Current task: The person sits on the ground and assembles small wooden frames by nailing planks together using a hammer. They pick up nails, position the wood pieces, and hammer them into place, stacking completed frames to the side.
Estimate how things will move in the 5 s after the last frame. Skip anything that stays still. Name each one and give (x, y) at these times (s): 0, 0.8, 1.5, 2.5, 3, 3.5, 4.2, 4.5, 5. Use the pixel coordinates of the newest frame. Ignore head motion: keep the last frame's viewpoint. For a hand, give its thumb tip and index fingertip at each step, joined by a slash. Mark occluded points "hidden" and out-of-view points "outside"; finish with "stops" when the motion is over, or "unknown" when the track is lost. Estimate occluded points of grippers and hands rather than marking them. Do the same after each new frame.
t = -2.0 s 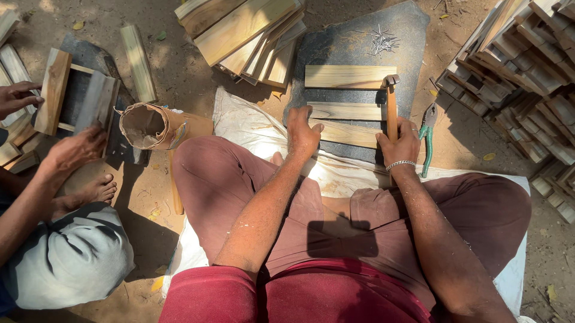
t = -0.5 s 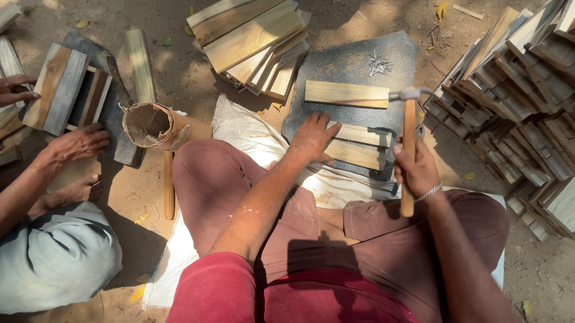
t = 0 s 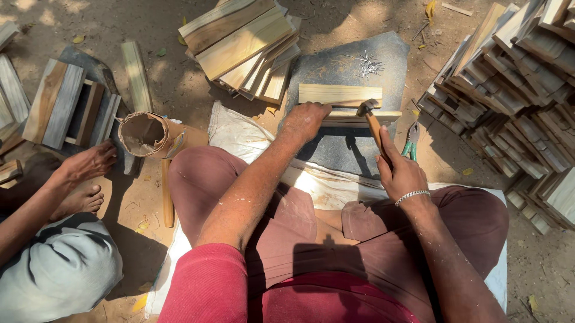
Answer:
wooden-handled claw hammer: (377, 135) (383, 131) (401, 151) (389, 148) stops
pale gray-grained wooden plank: (358, 114) (354, 113) (348, 119) (353, 129) stops
pale wooden plank: (355, 120) (351, 120) (350, 135) hidden hidden hidden hidden hidden hidden
small metal nail: hidden hidden hidden hidden hidden (360, 49) (335, 112) hidden hidden
left hand: (314, 120)/(325, 112) (314, 127)/(325, 107) (328, 146)/(327, 130) (340, 85)/(339, 79) (359, 62)/(361, 61) (354, 51)/(354, 48) (351, 110)/(351, 108) (355, 125)/(354, 123) (355, 126)/(354, 125)
right hand: (380, 161)/(391, 127) (389, 154)/(402, 122) (391, 163)/(416, 136) (381, 171)/(399, 141) stops

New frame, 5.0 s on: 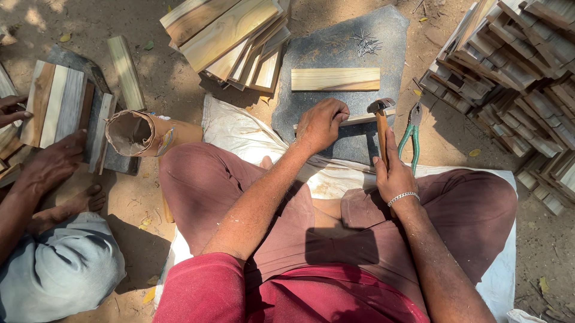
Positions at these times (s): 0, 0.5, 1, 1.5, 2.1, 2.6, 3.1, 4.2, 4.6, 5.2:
wooden-handled claw hammer: (383, 136) (369, 141) (390, 145) (367, 145) (369, 140) (368, 142) (366, 117) (382, 113) (391, 98) (385, 50)
yellowish wooden plank: (335, 79) (335, 79) (335, 79) (335, 79) (335, 79) (335, 79) (335, 79) (336, 102) stops
pale gray-grained wooden plank: (349, 119) (345, 119) (349, 119) (340, 122) (342, 121) (343, 123) (340, 113) (335, 126) stops
pale wooden plank: hidden hidden hidden hidden hidden hidden (341, 131) (332, 144) stops
left hand: (344, 116)/(343, 115) (342, 119)/(341, 116) (341, 120)/(339, 118) (337, 124)/(337, 103) (337, 123)/(336, 106) (336, 125)/(337, 109) (335, 130)/(331, 110) (308, 122)/(295, 107) (323, 146)/(317, 110) (323, 156)/(326, 116)
right hand: (375, 161)/(392, 128) (375, 168)/(386, 135) (375, 162)/(392, 131) (375, 169)/(388, 135) (372, 165)/(384, 131) (368, 168)/(378, 136) (363, 138)/(381, 108) (365, 132)/(380, 120) (377, 118)/(385, 110) (385, 62)/(389, 51)

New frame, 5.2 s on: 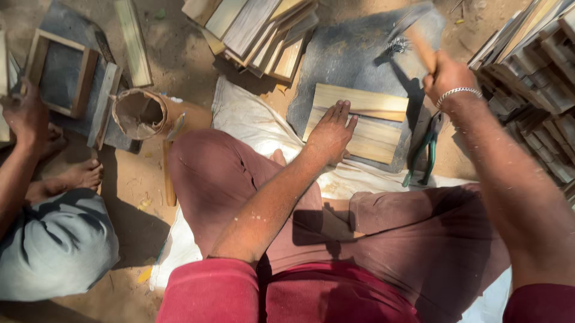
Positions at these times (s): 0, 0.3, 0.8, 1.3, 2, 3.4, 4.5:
wooden-handled claw hammer: (428, 56) (424, 119) (453, 180) (567, 241) (484, 198) outside (396, 203)
yellowish wooden plank: (361, 101) (364, 110) (398, 157) (390, 146) (400, 152) (409, 130) outside
pale gray-grained wooden plank: (360, 128) (360, 132) (388, 156) (379, 146) (385, 148) (393, 129) outside
pale wooden plank: (358, 147) (356, 151) (381, 165) (373, 152) (379, 152) (388, 133) outside
left hand: (343, 159)/(352, 118) (354, 143)/(341, 95) (339, 140)/(348, 134) (331, 138)/(342, 133) (344, 133)/(352, 124) (341, 129)/(347, 121) (373, 167)/(372, 155)
right hand: (426, 69)/(431, 58) (405, 120)/(412, 117) (433, 160)/(441, 159) (486, 206)/(489, 197) (458, 204)/(458, 200) (498, 207)/(499, 208) outside

